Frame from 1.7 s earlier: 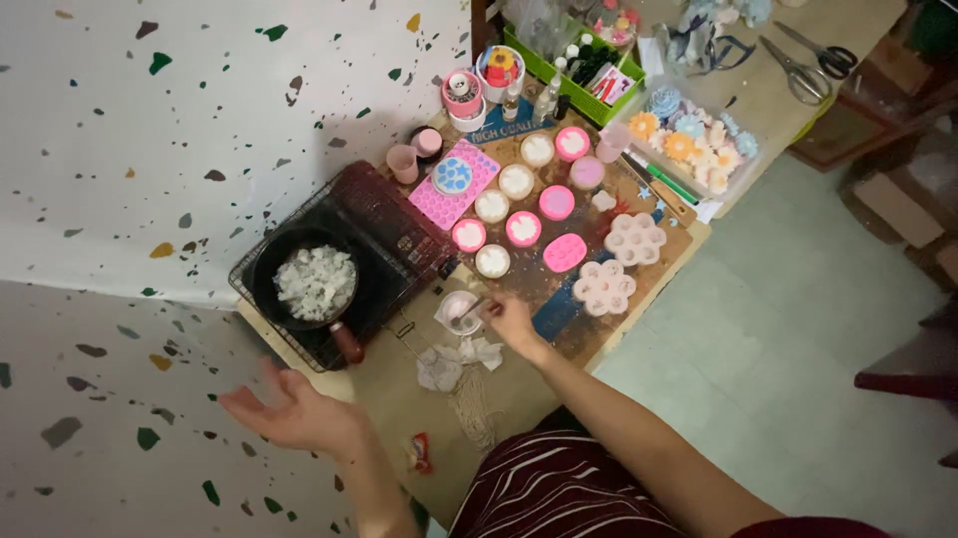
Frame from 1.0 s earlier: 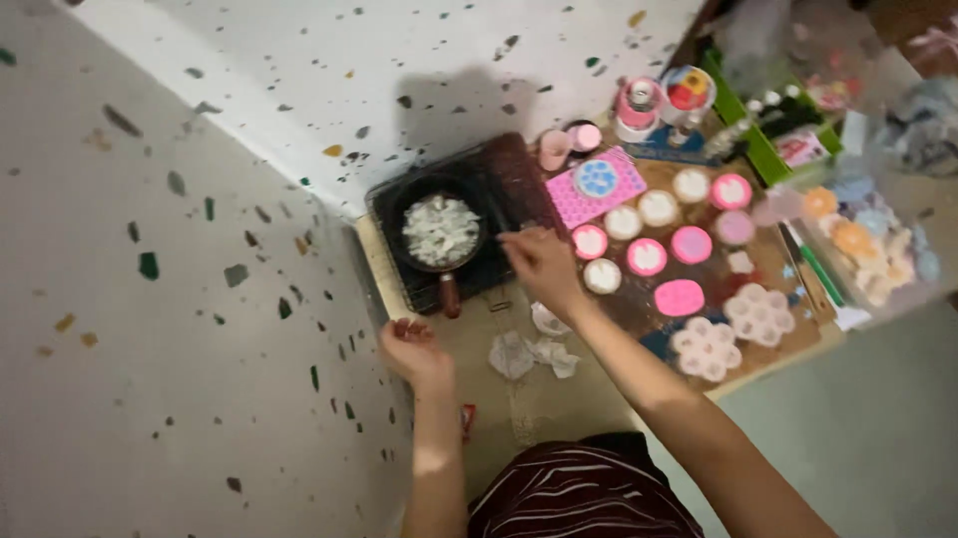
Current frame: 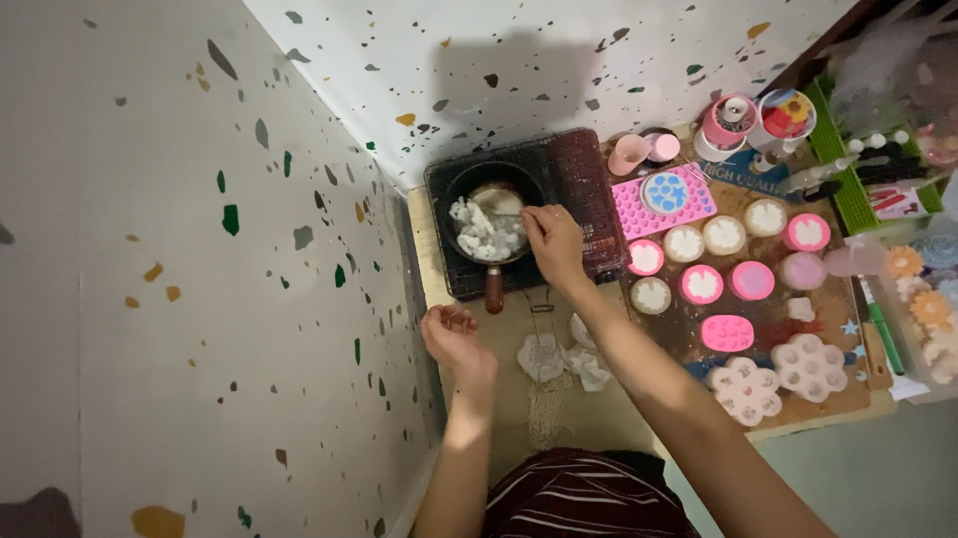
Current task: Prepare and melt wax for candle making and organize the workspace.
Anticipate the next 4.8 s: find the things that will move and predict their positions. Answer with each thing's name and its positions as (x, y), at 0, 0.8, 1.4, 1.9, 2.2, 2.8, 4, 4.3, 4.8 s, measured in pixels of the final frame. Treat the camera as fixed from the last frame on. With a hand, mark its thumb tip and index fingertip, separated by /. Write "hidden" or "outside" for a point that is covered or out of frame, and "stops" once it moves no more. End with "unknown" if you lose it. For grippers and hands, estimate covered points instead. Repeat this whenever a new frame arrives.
metal spoon: (507, 215) (517, 212) (505, 203) (508, 218) (510, 213) (507, 246) (537, 211) (532, 227) (526, 217)
left hand: (433, 313)/(441, 309) (508, 313)/(494, 308) stops
right hand: (526, 217)/(526, 212) (531, 222)/(525, 214) (521, 220)/(510, 207) (524, 226)/(516, 218) (529, 223)/(521, 213) (521, 239)/(517, 235) (550, 211)/(548, 203) (551, 224)/(550, 222) (540, 227)/(535, 215)

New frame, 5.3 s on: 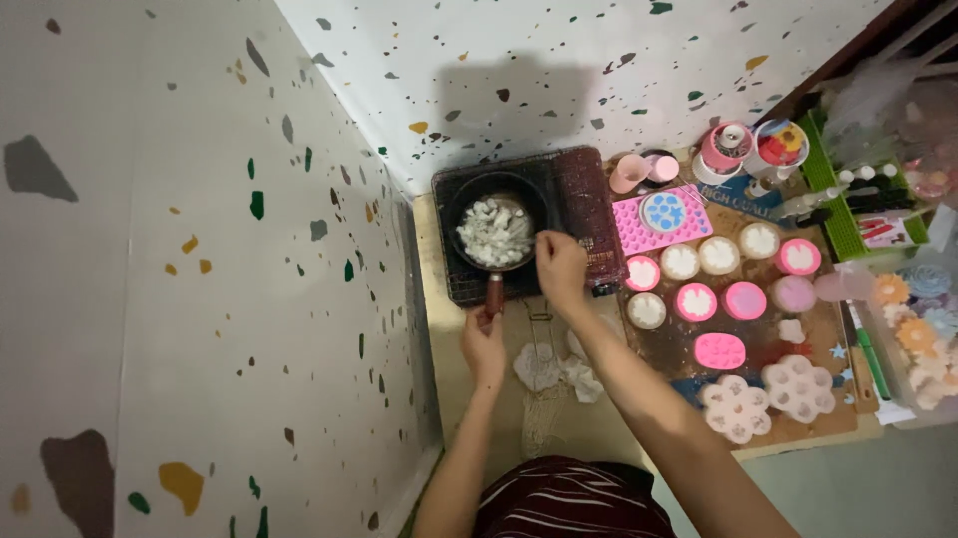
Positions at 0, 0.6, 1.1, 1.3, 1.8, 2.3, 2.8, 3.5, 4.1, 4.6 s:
metal spoon: (525, 241) (533, 218) (514, 252) (528, 232) (514, 248) (514, 217) (506, 248) (520, 240) (534, 214) (519, 230)
right hand: (541, 235)/(541, 233) (544, 219)/(542, 212) (528, 249)/(527, 245) (541, 238)/(541, 230) (530, 243)/(532, 241) (528, 225)/(526, 215) (513, 247)/(513, 241) (533, 239)/(532, 238) (544, 213)/(545, 209) (528, 234)/(530, 231)

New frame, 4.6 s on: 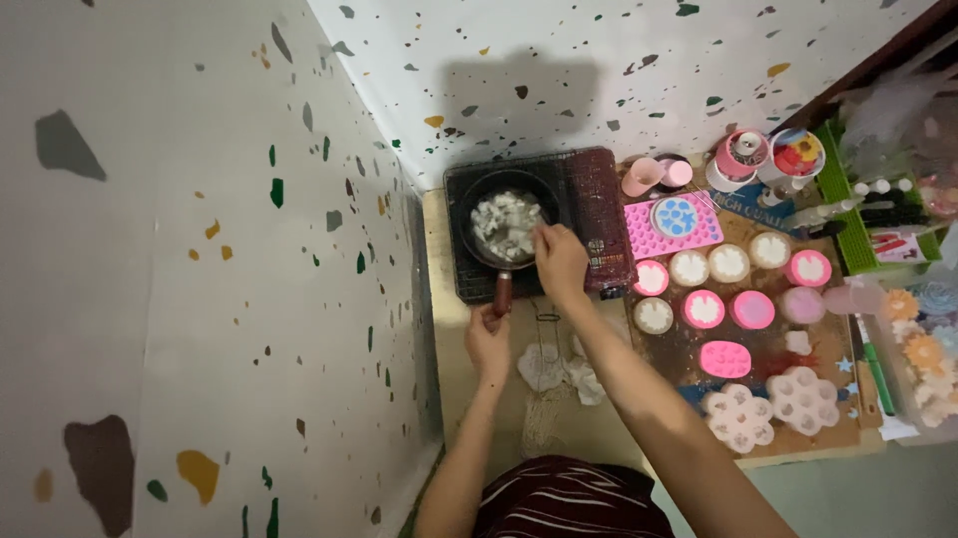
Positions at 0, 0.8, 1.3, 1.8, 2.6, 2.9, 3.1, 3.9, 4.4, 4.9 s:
metal spoon: (528, 229) (513, 233) (537, 241) (508, 250) (500, 247) (536, 216) (544, 225) (538, 213) (520, 249) (546, 234)
right hand: (537, 233)/(539, 230) (521, 232)/(522, 230) (548, 237)/(549, 237) (516, 252)/(515, 245) (517, 249)/(518, 244) (552, 220)/(552, 214) (555, 226)/(555, 222) (551, 215)/(551, 210) (535, 248)/(536, 246) (556, 234)/(555, 232)

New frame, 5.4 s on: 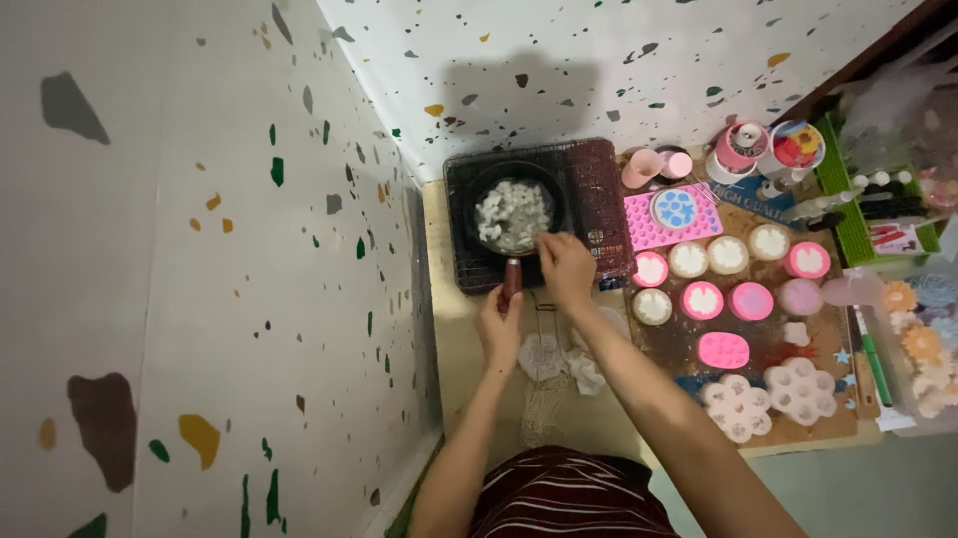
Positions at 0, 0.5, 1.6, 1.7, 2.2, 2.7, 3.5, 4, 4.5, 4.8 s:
metal spoon: (530, 239) (536, 211) (535, 225) (528, 232) (550, 221) (533, 213) (533, 228) (553, 224) (615, 273) (624, 333)
left hand: (519, 292)/(506, 284) (520, 289)/(507, 282) (512, 292)/(499, 285) (511, 293)/(500, 286) (509, 295)/(497, 285) (509, 296)/(497, 285) (508, 292)/(497, 287) (506, 296)/(503, 293) (481, 313)/(489, 313) (475, 311)/(460, 286)
right hand: (542, 241)/(542, 236) (549, 213)/(549, 212) (544, 226)/(547, 224) (534, 234)/(538, 231) (561, 220)/(564, 221) (541, 214)/(542, 214) (539, 229)/(540, 226) (563, 231)/(566, 229) (664, 280)/(659, 279) (652, 334)/(660, 328)

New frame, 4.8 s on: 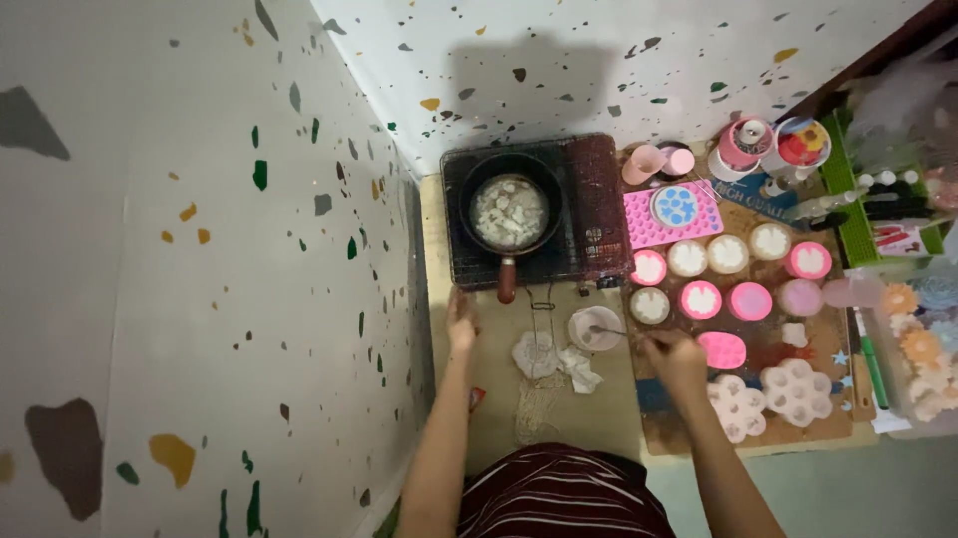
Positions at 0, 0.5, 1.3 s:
black and dark red portable stove: (534, 211) (546, 223) (554, 226)
right hand: (647, 334)/(654, 328) (665, 242)/(646, 255) (669, 248)/(647, 256)

